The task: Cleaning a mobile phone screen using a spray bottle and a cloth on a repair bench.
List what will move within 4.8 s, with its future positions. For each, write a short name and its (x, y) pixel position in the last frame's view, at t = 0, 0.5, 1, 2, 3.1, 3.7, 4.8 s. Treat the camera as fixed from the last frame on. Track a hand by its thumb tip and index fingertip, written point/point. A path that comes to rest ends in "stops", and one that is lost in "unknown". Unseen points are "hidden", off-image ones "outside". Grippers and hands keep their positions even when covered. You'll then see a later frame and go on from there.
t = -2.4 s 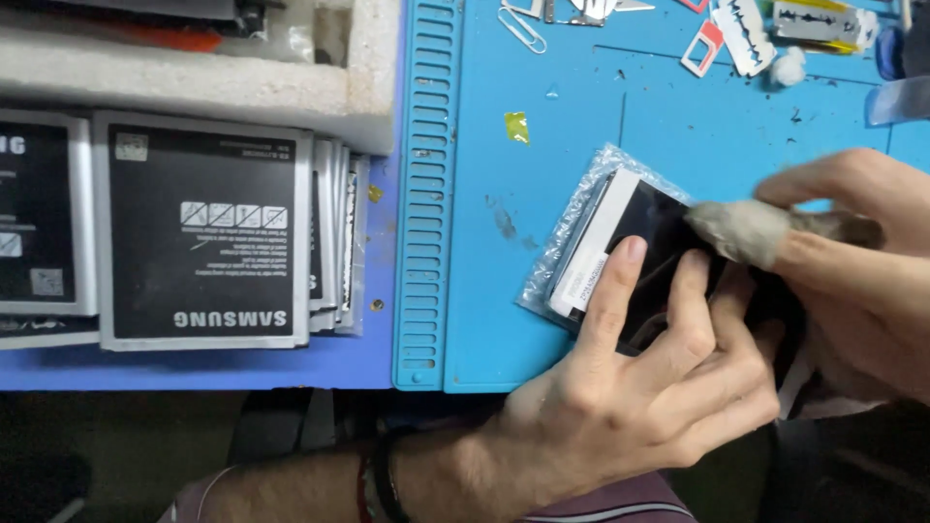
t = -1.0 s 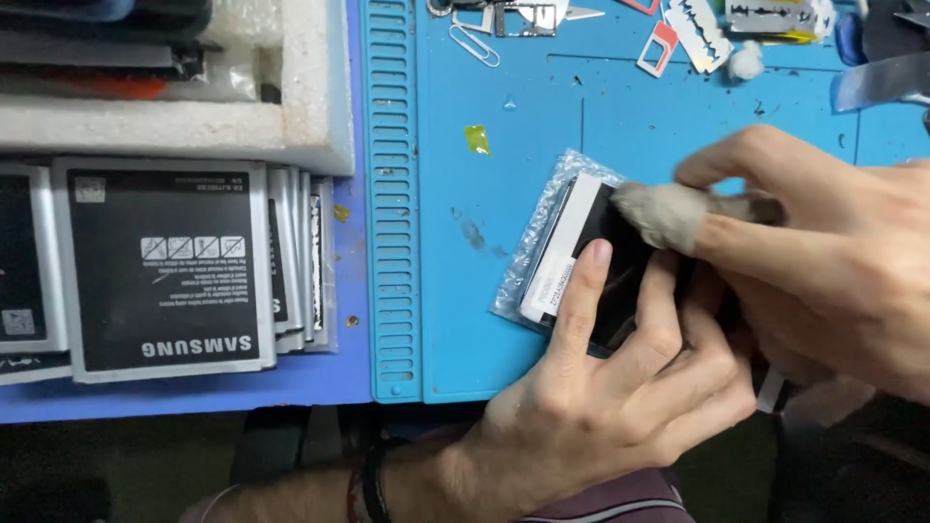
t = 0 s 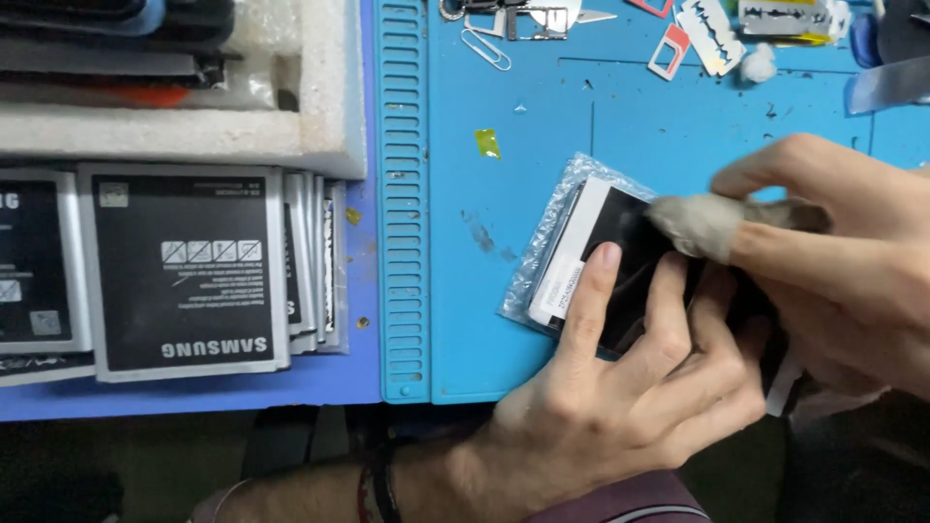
black phone with white tape strips on bubble wrap: (666, 296) (666, 299) (666, 300) (669, 298) (685, 294) (719, 294) (764, 364)
dirty beige cleaning cloth: (715, 228) (711, 226) (695, 224) (729, 233) hidden outside outside
left hand: (727, 347)/(737, 322) (716, 351)/(727, 324) (731, 359)/(737, 321) (733, 357)/(745, 324) (743, 330)/(764, 314) (867, 363)/(894, 325) (801, 479)/(874, 475)
right hand: (733, 234)/(658, 212) (723, 226)/(680, 236) (743, 230)/(682, 223) (736, 239)/(679, 220) unknown

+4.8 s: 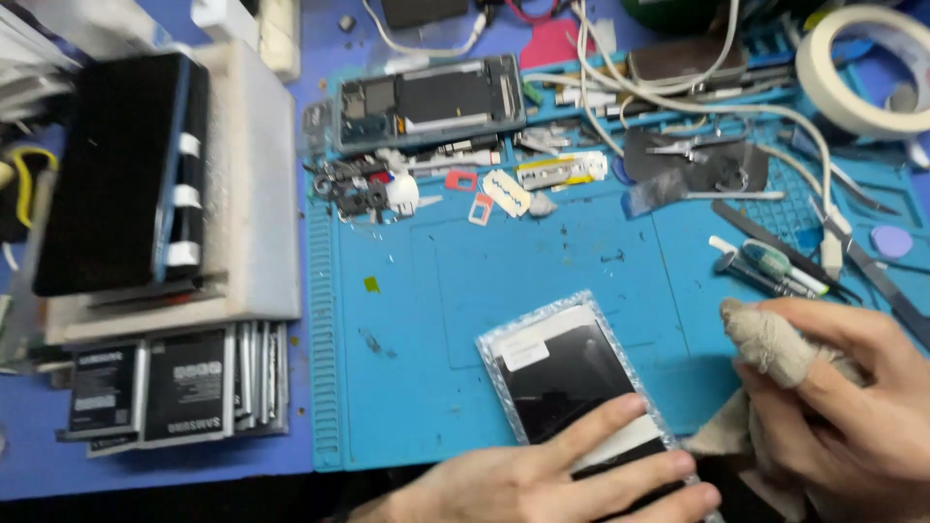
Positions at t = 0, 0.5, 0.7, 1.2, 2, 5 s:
black phone with white tape strips on bubble wrap: (593, 421) (540, 461) (537, 458) (527, 473) (533, 467) (521, 477)
dirty beige cleaning cloth: (773, 363) (820, 352) (803, 352) (713, 409) (664, 411) (652, 396)
left hand: outside/(701, 519) (573, 508)/(590, 481) (564, 475)/(578, 431) outside/(575, 479) outside/(580, 482) (555, 495)/(562, 475)
right hand: (740, 356)/(731, 330) (790, 387)/(773, 341) (776, 365)/(774, 315) (669, 411)/(699, 469) (697, 421)/(691, 404) (663, 409)/(615, 372)

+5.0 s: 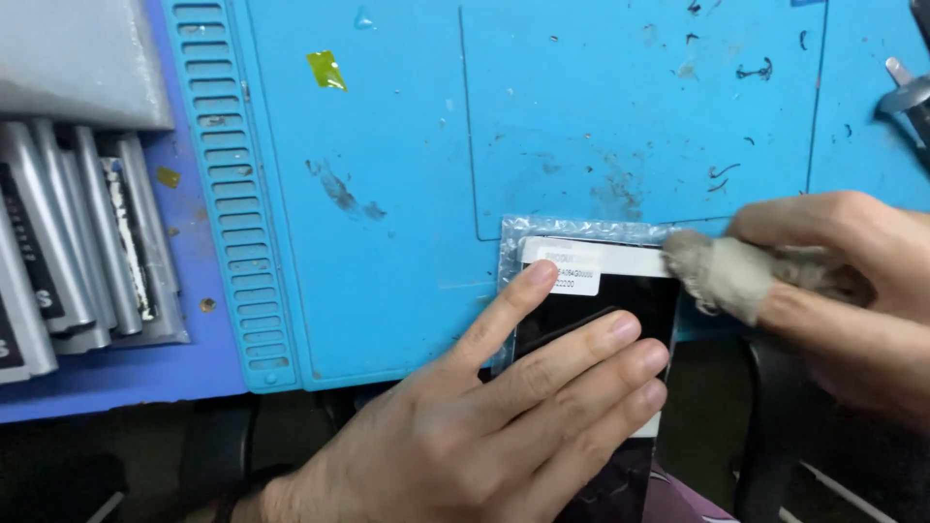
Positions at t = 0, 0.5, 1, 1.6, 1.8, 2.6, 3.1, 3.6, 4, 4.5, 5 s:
black phone with white tape strips on bubble wrap: (584, 389) (568, 380) (574, 385) (578, 377) (597, 380) (589, 390) (581, 386) (586, 384) (584, 389) (582, 388) (592, 388)
dirty beige cleaning cloth: (741, 276) (713, 268) (683, 260) (656, 272) (748, 277) (709, 272) (641, 270) (733, 272) (703, 266) (594, 256) (798, 279)
left hand: (637, 412)/(661, 392) (588, 424)/(646, 388) (596, 424)/(647, 394) (598, 420)/(654, 391) (620, 412)/(661, 394) (623, 423)/(663, 399) (606, 422)/(657, 399) (627, 404)/(657, 392) (615, 421)/(653, 397) (600, 426)/(662, 387) (608, 422)/(656, 384)

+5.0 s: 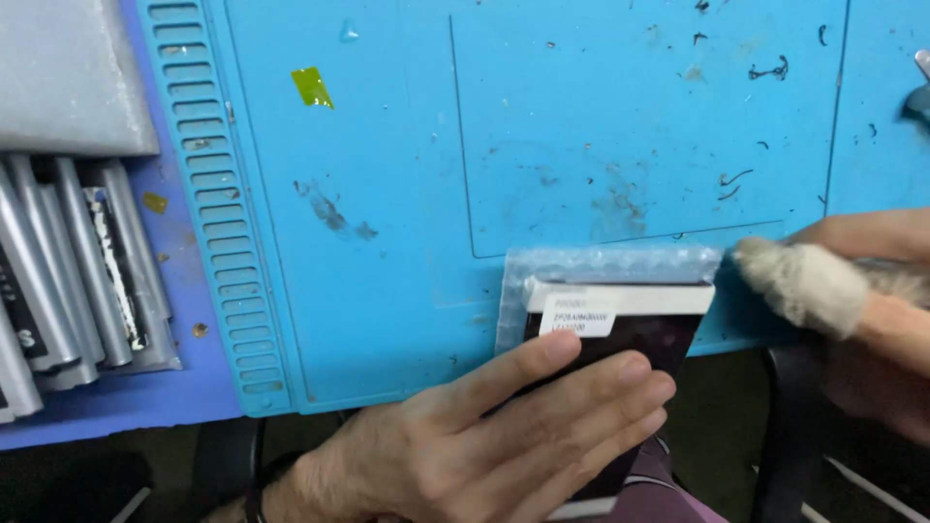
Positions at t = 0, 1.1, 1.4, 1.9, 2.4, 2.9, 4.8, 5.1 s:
black phone with white tape strips on bubble wrap: (596, 414) (606, 414) (600, 406) (597, 415) (591, 418) (590, 415) hidden (537, 411)
dirty beige cleaning cloth: (817, 286) (813, 276) (816, 277) (722, 288) (752, 290) (707, 287) (819, 279) outside
left hand: (613, 452)/(665, 411) (627, 469)/(679, 412) (624, 461)/(683, 415) (628, 458)/(686, 422) (650, 431)/(670, 414) (641, 431)/(670, 419) unknown
right hand: (776, 289)/(762, 274) (786, 333)/(761, 246) (762, 273)/(744, 278) (762, 281)/(699, 248) (737, 302)/(716, 249) (704, 309)/(685, 265) (833, 304)/(751, 267) (904, 282)/(875, 223)

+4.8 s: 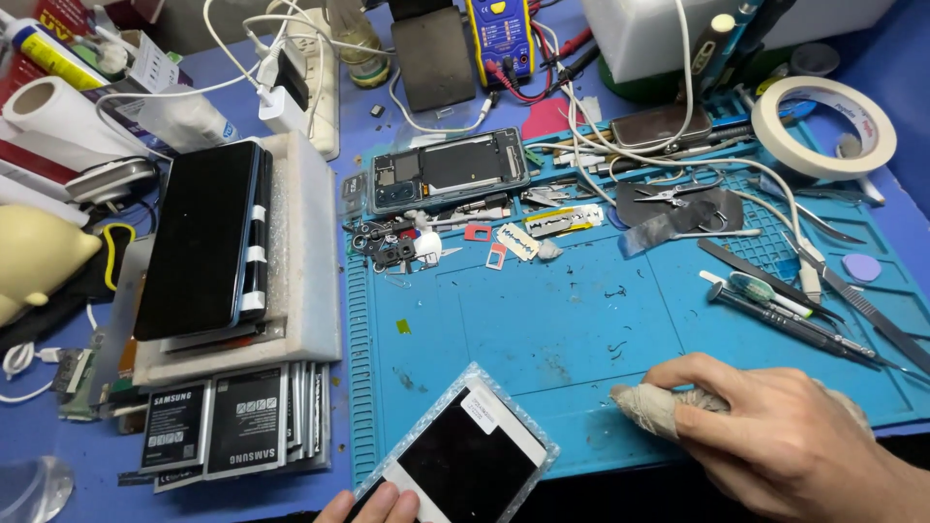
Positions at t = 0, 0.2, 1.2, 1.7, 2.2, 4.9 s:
black phone with white tape strips on bubble wrap: hidden (503, 485) (563, 414) (573, 433) (577, 436) (571, 424)
dirty beige cleaning cloth: (668, 408) (715, 378) (869, 416) (748, 391) (753, 400) (697, 388)
right hand: (683, 423)/(629, 404) (704, 403)/(659, 371) (905, 418)/(868, 374) (760, 408)/(717, 367) (724, 396)/(727, 434) (656, 393)/(648, 370)

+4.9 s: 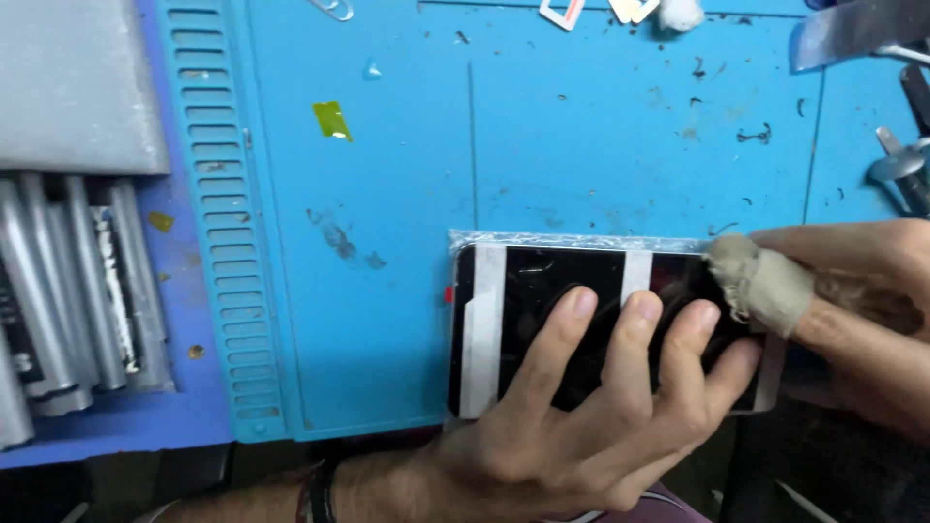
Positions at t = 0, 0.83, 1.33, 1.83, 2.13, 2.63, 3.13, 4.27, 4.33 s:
black phone with white tape strips on bubble wrap: (618, 333) (620, 326) (615, 335) (611, 341) (606, 339) (635, 351) (637, 354) (617, 339) (617, 329)
dirty beige cleaning cloth: (773, 286) (716, 267) (732, 272) (653, 267) (602, 271) (568, 256) (613, 257) (597, 261) (641, 256)
left hand: (703, 377)/(746, 327) (706, 368)/(750, 323) (695, 393)/(737, 330) (692, 415)/(710, 343) (725, 435)/(732, 378) (737, 429)/(784, 402) (712, 412)/(764, 395) (690, 414)/(717, 373) (687, 414)/(713, 372)
right hand: (716, 284)/(687, 242) (742, 286)/(701, 247) (728, 294)/(691, 269) (732, 316)/(593, 261) (664, 310)/(594, 247) (681, 350)/(563, 249) (661, 336)/(574, 263) (676, 309)/(584, 261) (669, 334)/(583, 271)

